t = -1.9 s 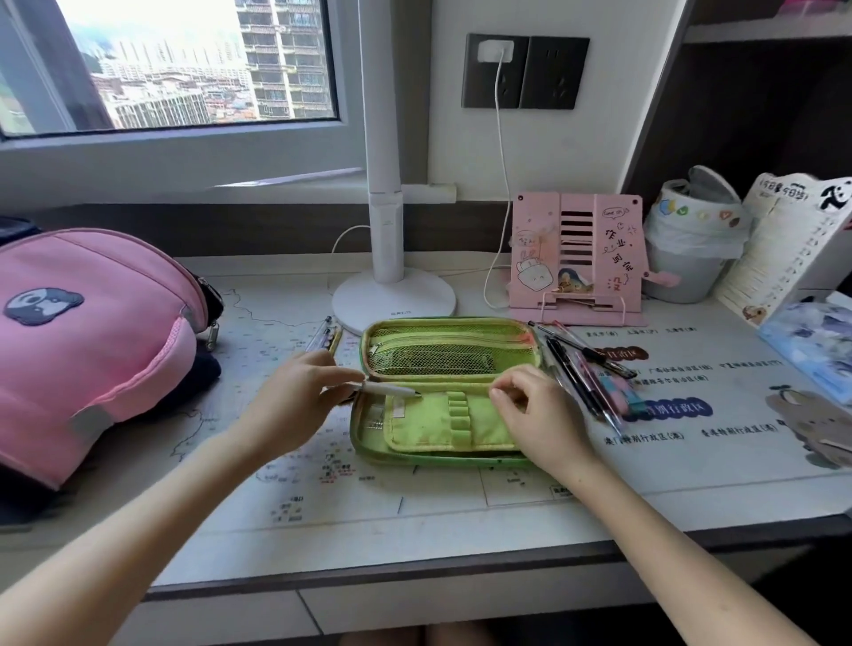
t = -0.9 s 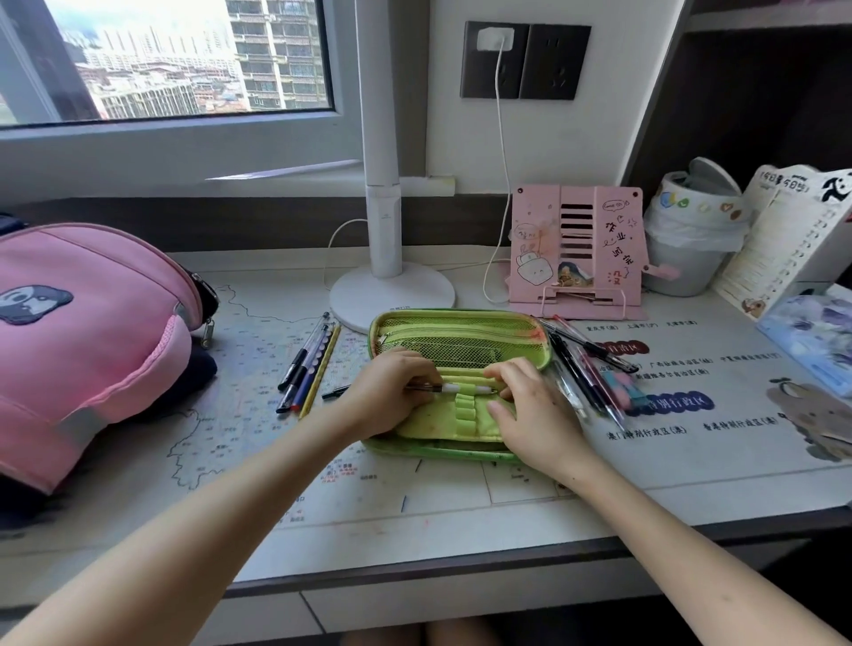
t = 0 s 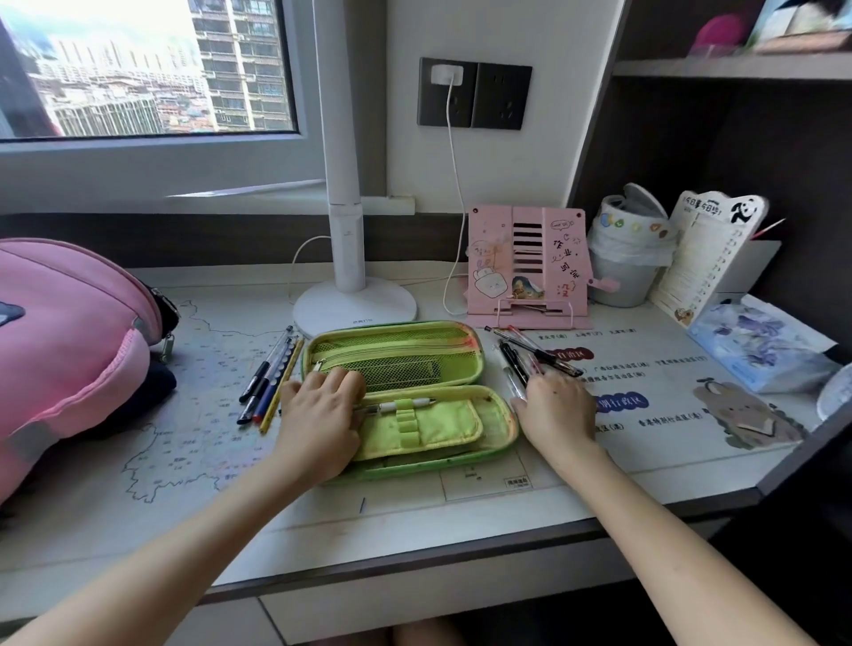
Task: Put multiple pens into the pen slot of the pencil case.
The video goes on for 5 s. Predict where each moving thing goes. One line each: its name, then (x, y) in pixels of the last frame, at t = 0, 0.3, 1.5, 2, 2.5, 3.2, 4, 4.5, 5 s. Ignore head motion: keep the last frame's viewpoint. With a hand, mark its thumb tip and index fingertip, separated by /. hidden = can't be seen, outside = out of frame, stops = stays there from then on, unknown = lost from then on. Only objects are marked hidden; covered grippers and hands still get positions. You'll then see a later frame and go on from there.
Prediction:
clear pen with black grip: (537, 353) (537, 353) (339, 409) (395, 406) (378, 412) stops
yellow pencil: (281, 385) (281, 385) (281, 385) (281, 385) (281, 385) (264, 378) (251, 428) (338, 425) (377, 422)
blue pencil with white dots: (274, 377) (274, 377) (274, 377) (274, 377) (274, 377) (274, 377) (274, 377) (274, 377) (268, 361)
left hand: (357, 406)/(360, 389) (364, 401)/(361, 389) (324, 412)/(327, 407) (399, 406)/(399, 402) (269, 385)/(271, 385) (280, 378)/(280, 385) (232, 428)/(233, 431) (319, 419)/(323, 418) (283, 360)/(270, 369)
right hand: (516, 390)/(532, 393) (510, 379)/(533, 392) (450, 393)/(449, 399) (452, 394)/(448, 396) (464, 376)/(458, 378) (400, 406)/(398, 411) (403, 406)/(399, 412) (476, 364)/(464, 377) (457, 383)/(460, 401)

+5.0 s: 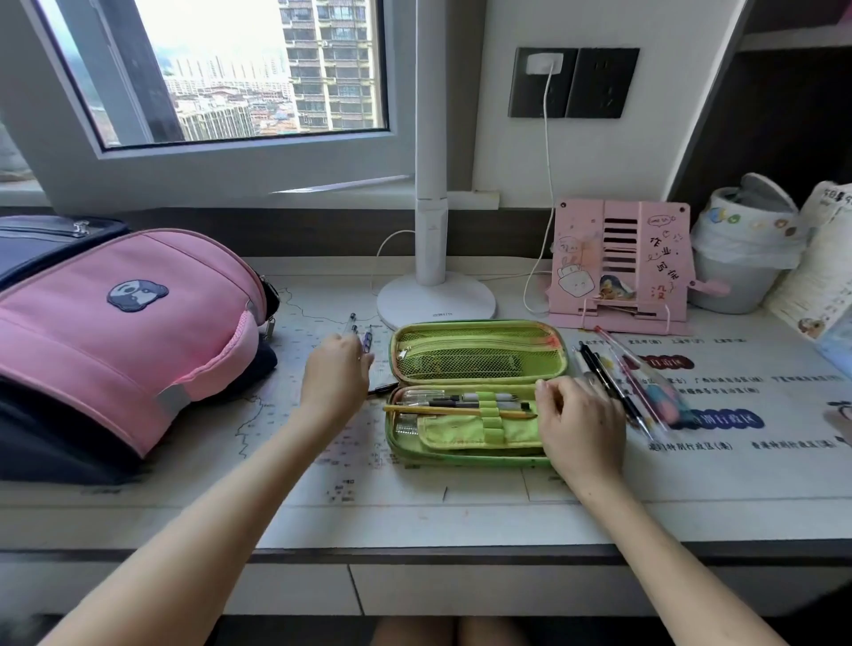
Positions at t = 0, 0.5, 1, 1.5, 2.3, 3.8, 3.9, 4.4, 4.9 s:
blue pencil with white dots: (365, 346) (379, 333) (425, 422) (463, 424) stops
left hand: (370, 347)/(358, 355) (363, 350)/(363, 361) (394, 411)/(398, 405) (395, 388)/(398, 393) (396, 377)/(386, 377) (467, 428)/(459, 427) (449, 417)/(440, 418) (414, 384)/(409, 391) (417, 379)/(412, 385)
right hand: (542, 383)/(543, 401) (540, 386)/(543, 401) (539, 388)/(545, 403) (540, 390)/(545, 405) (542, 390)/(547, 404) (565, 383)/(561, 391) (633, 379)/(631, 380) (637, 354)/(655, 361) (593, 384)/(619, 389)

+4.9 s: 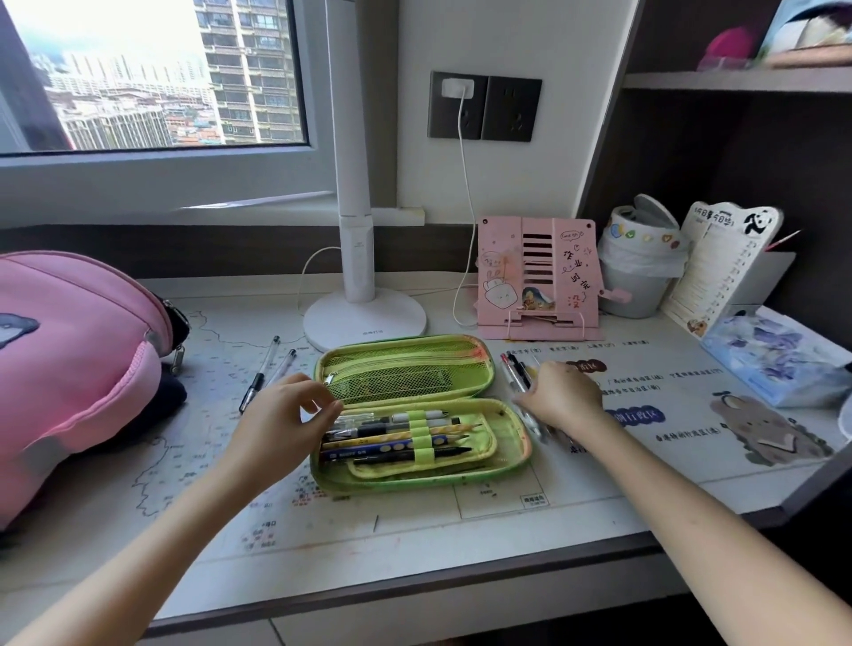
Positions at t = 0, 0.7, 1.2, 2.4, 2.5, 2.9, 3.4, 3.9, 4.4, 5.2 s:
bunch of white pens: (524, 402) (392, 464) (403, 466) stops
bunch of black pens: (520, 374) (520, 374) (520, 374) (351, 464) (383, 461) stops
red and clear pen: (561, 398) (561, 398) (561, 398) (561, 398) (561, 398) (561, 398) (549, 380) (447, 370) (384, 436) (384, 436)
pink and blue erasers: (586, 410) (586, 410) (586, 410) (586, 410) (586, 410) (586, 410) (572, 399) (506, 399) (426, 400) (503, 402)
pair of black-capped gel pens: (266, 376) (266, 376) (266, 376) (266, 376) (266, 376) (266, 376) (266, 376) (262, 380) (260, 371) (417, 400)
left hand: (344, 404)/(339, 411) (316, 426)/(327, 422) (355, 426)/(362, 426) (334, 409)/(351, 401) (345, 411)/(358, 413) (360, 413)/(361, 409) (368, 415)/(371, 410) (257, 406)/(233, 395) (253, 380)/(252, 392) (395, 403)/(397, 404)
right hand: (520, 392)/(542, 396) (409, 466)/(422, 458) (405, 422)/(404, 415) (399, 443)/(408, 441) (390, 427)/(393, 425) (394, 407)/(388, 407) (548, 392)/(582, 386) (465, 381)/(460, 373) (405, 404)/(388, 404) (496, 396)/(498, 395)

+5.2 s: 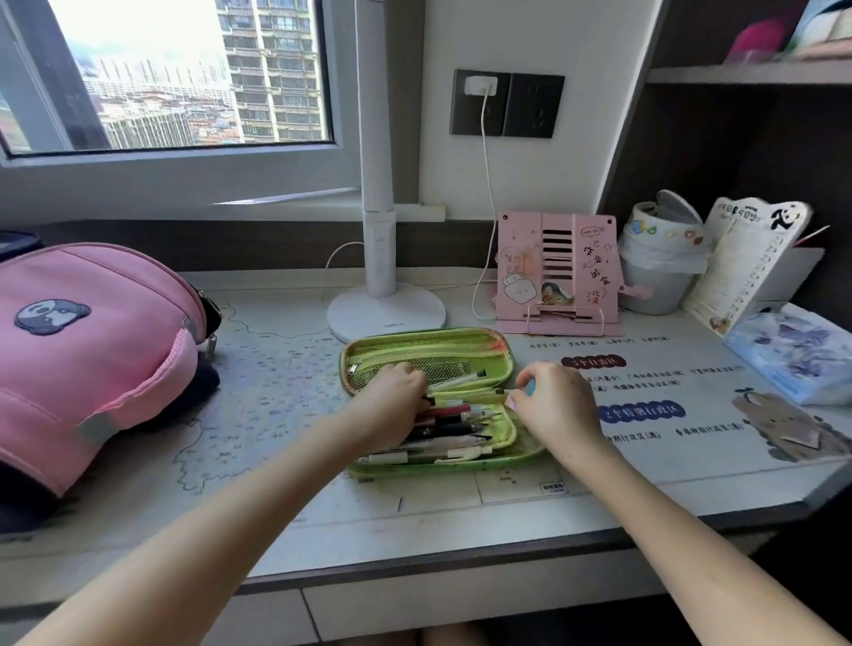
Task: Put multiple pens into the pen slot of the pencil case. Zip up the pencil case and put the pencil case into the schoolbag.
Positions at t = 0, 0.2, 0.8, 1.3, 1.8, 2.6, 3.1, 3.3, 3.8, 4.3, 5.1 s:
green pencil case: (437, 402) (437, 402) (437, 402) (437, 402) (437, 402) (447, 422) (447, 426) (446, 427) (444, 425) (443, 429) (453, 429)
pink and blue erasers: (523, 393) (518, 400) (525, 404) (518, 418) (515, 425) hidden hidden hidden hidden hidden hidden
pair of black-capped gel pens: (439, 389) (442, 399) (436, 395) (440, 409) (443, 413) hidden hidden hidden hidden hidden hidden
left hand: (417, 392)/(419, 393) (424, 399)/(411, 407) (425, 388)/(438, 382) (424, 394)/(439, 378) (417, 415)/(448, 391) (396, 399)/(407, 375) (390, 479)/(413, 435) (376, 392)/(386, 376) (363, 385)/(363, 406) (336, 458)/(335, 481) (423, 388)/(430, 379)
right hand: (516, 387)/(518, 386) (518, 389)/(520, 396) (507, 386)/(523, 390) (511, 390)/(522, 394) (532, 389)/(539, 401) (533, 423)/(533, 404) (432, 484)/(417, 381) (427, 482)/(412, 387) (425, 475)/(413, 385) (413, 474)/(414, 382) (413, 497)/(430, 495)

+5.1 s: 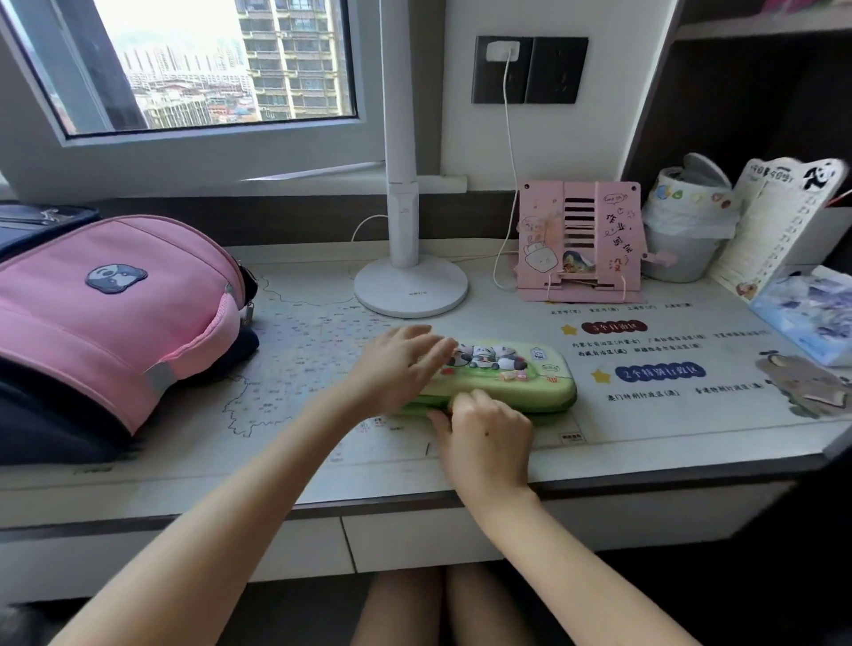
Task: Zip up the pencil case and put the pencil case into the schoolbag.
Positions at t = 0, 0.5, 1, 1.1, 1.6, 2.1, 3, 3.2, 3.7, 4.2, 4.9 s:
green pencil case: (477, 378) (478, 378) (478, 378) (480, 377) (496, 359) (506, 353) stops
pink and navy schoolbag: (104, 328) (104, 328) (104, 328) (104, 328) (104, 328) (12, 359) (266, 334) (267, 334) (252, 342) (258, 344) (266, 349)
left hand: (448, 343)/(454, 337) (428, 344)/(433, 331) (433, 347)/(435, 333) (433, 347)/(437, 334) (277, 352)/(268, 308) (253, 412)/(293, 381) (236, 272)/(229, 269) (227, 260)/(198, 282) (214, 269)/(215, 273) (249, 307)/(224, 301) (60, 279)/(40, 291)
right hand: (439, 444)/(455, 439) (529, 458)/(536, 462) (537, 342)/(528, 343) (540, 337)/(521, 328) (463, 388)/(475, 317) (399, 331)/(404, 305) (356, 255)/(320, 237) (357, 247)/(356, 253) (224, 300)/(238, 304) (317, 327)/(334, 285) (334, 328)/(352, 296)

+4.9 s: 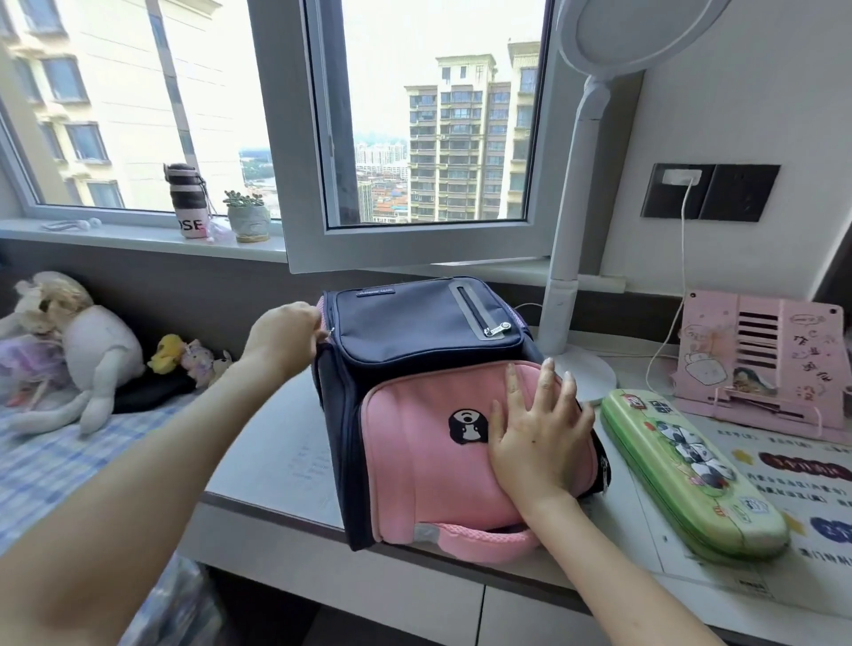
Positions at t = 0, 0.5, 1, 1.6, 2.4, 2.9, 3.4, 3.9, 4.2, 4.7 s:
green pencil case: (691, 473) (688, 466) (710, 460) (493, 330) (460, 334) hidden hidden hidden hidden hidden
pink and navy schoolbag: (453, 410) (455, 407) (459, 407) (477, 404) (474, 394) (471, 405) (460, 405) (457, 407) (461, 410) (460, 417)
left hand: (320, 328)/(307, 334) (408, 356)/(398, 333) (404, 325)/(377, 336) (417, 259)/(413, 272) (499, 299)/(491, 304) (414, 367)/(420, 319) (337, 359)/(363, 326) (338, 333)/(345, 331) (338, 330)/(335, 350) (364, 361)/(359, 384)
right hand: (503, 403)/(518, 377) (626, 431)/(664, 408) (679, 466)/(720, 438) (511, 384)/(495, 316) (507, 346)/(538, 308) (510, 347)/(521, 300) (419, 353)/(414, 327) (394, 377)/(391, 331) (379, 366)/(387, 334) (373, 369)/(386, 361)

